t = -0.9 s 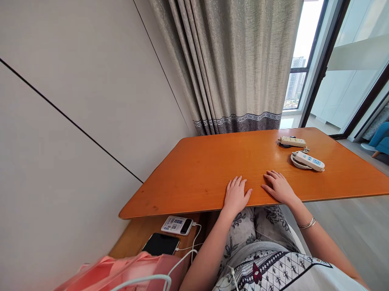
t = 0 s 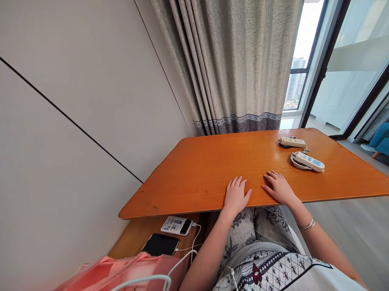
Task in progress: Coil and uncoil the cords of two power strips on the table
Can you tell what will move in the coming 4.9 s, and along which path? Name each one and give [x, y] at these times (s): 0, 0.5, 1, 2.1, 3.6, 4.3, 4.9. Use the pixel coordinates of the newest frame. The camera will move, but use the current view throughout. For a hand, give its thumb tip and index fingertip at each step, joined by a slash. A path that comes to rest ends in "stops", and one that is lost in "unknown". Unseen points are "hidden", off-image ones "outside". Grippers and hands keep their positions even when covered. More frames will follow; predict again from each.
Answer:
white power strip with blue sockets and white cord: [309, 162] [309, 162] [309, 162] [290, 166] [280, 170] [292, 169] [290, 170]
left hand: [250, 189]/[246, 181] [250, 189]/[246, 180] [250, 189]/[246, 180] [250, 189]/[246, 180] [224, 171]/[225, 174] [151, 183]/[159, 182] [219, 159]/[220, 154]
right hand: [262, 185]/[263, 176] [262, 185]/[263, 176] [262, 185]/[263, 176] [290, 171]/[293, 165] [282, 165]/[275, 167] [294, 165]/[288, 165] [290, 164]/[286, 167]

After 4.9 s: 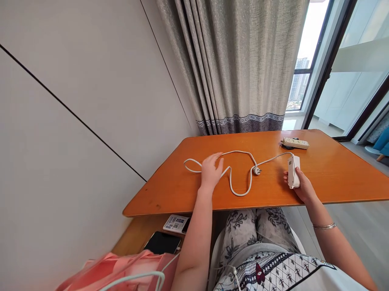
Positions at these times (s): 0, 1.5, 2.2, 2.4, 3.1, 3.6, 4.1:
white power strip with blue sockets and white cord: [294, 171] [294, 172] [327, 158] [331, 160] [331, 154] stops
cream power strip with black cord: [295, 143] [295, 143] [295, 143] [295, 143] [295, 143] [297, 142] [276, 138]
left hand: [222, 160]/[223, 155] [189, 150]/[187, 146] [229, 174]/[230, 171] [224, 163]/[221, 162] [236, 155]/[235, 153] [253, 165]/[256, 161] [254, 162]/[255, 157]
right hand: [293, 166]/[289, 169] [292, 168]/[290, 171] [328, 165]/[326, 156] [334, 162]/[328, 157] [309, 146]/[311, 142] [286, 144]/[286, 139] [274, 142]/[274, 133]

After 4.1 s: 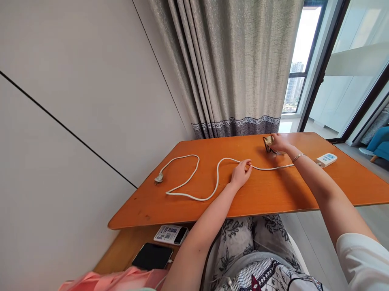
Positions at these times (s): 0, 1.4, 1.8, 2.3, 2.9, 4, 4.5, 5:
white power strip with blue sockets and white cord: [326, 159] [326, 159] [326, 159] [326, 159] [326, 159] [327, 158] [281, 169] [273, 169]
cream power strip with black cord: [272, 142] [318, 149] [330, 163] [347, 169] [342, 168] [342, 169] [288, 177] [279, 180]
left hand: [250, 168]/[251, 162] [197, 117]/[194, 113] [192, 122]/[197, 124] [199, 142]/[202, 144] [217, 144]/[218, 140] [230, 145]/[231, 150] [245, 157]/[242, 157] [246, 164]/[248, 161]
right hand: [271, 146]/[270, 137] [312, 154]/[317, 138] [330, 166]/[326, 155] [341, 174]/[329, 167] [295, 167]/[291, 157] [251, 136]/[254, 137] [232, 83]/[245, 95] [246, 68]/[247, 87]

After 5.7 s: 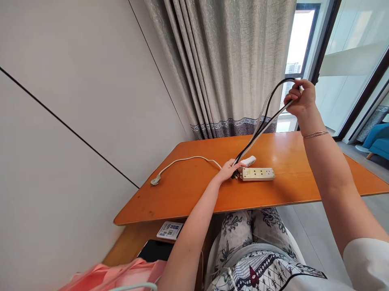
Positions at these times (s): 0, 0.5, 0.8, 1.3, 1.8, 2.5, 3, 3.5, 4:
white power strip with blue sockets and white cord: [248, 162] [238, 165] [239, 166] [237, 165] [238, 166] [247, 170] [254, 171] [253, 171] [250, 169]
cream power strip with black cord: [258, 174] [249, 176] [247, 180] [243, 179] [247, 180] [258, 185] [266, 190] [269, 192] [263, 190]
left hand: [244, 164]/[244, 167] [225, 152]/[225, 163] [217, 148]/[221, 161] [214, 151]/[216, 160] [217, 150]/[220, 159] [235, 155]/[245, 166] [239, 166]/[249, 167] [251, 171]/[248, 171] [247, 166]/[246, 166]
right hand: [294, 78]/[297, 89] [290, 125]/[294, 130] [284, 152]/[284, 153] [282, 171]/[281, 171] [288, 170]/[283, 165] [255, 203]/[258, 204] [241, 135]/[244, 146] [253, 148]/[253, 150] [254, 161]/[252, 159]

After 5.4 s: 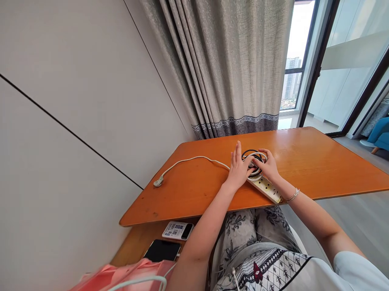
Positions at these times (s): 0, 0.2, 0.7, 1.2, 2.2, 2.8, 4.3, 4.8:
white power strip with blue sockets and white cord: hidden hidden hidden hidden [257, 172] hidden [260, 171] [262, 165]
cream power strip with black cord: [266, 188] [266, 188] [266, 188] [268, 189] [275, 191] [256, 204] [253, 200] [255, 188]
left hand: [252, 168]/[253, 159] [252, 167]/[254, 161] [253, 170]/[254, 166] [252, 172]/[255, 173] [249, 170]/[253, 164] [248, 159]/[244, 158] [255, 147]/[247, 145] [222, 153]/[214, 152]
right hand: [253, 159]/[258, 151] [254, 158]/[260, 151] [255, 161]/[259, 152] [256, 168]/[256, 154] [258, 159]/[254, 160] [248, 176]/[248, 160] [246, 152]/[243, 151] [265, 131]/[258, 141]

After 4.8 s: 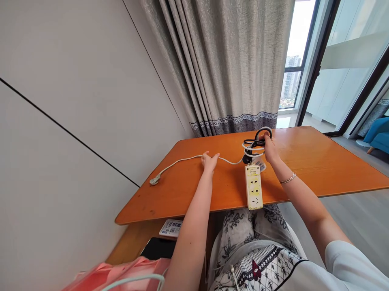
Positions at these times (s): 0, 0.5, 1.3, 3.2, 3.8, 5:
white power strip with blue sockets and white cord: [260, 164] [253, 171] [258, 162] hidden [236, 169] hidden
cream power strip with black cord: [253, 187] [256, 197] [255, 189] [233, 168] [229, 171] hidden
left hand: [220, 152]/[212, 150] [219, 133]/[212, 126] [222, 142]/[217, 133] [236, 165]/[236, 162] [231, 167]/[236, 164] unknown
right hand: [264, 130]/[257, 140] [250, 136]/[242, 148] [252, 127]/[245, 132] [246, 150]/[247, 149] [240, 172]/[235, 172] [237, 178]/[235, 173]

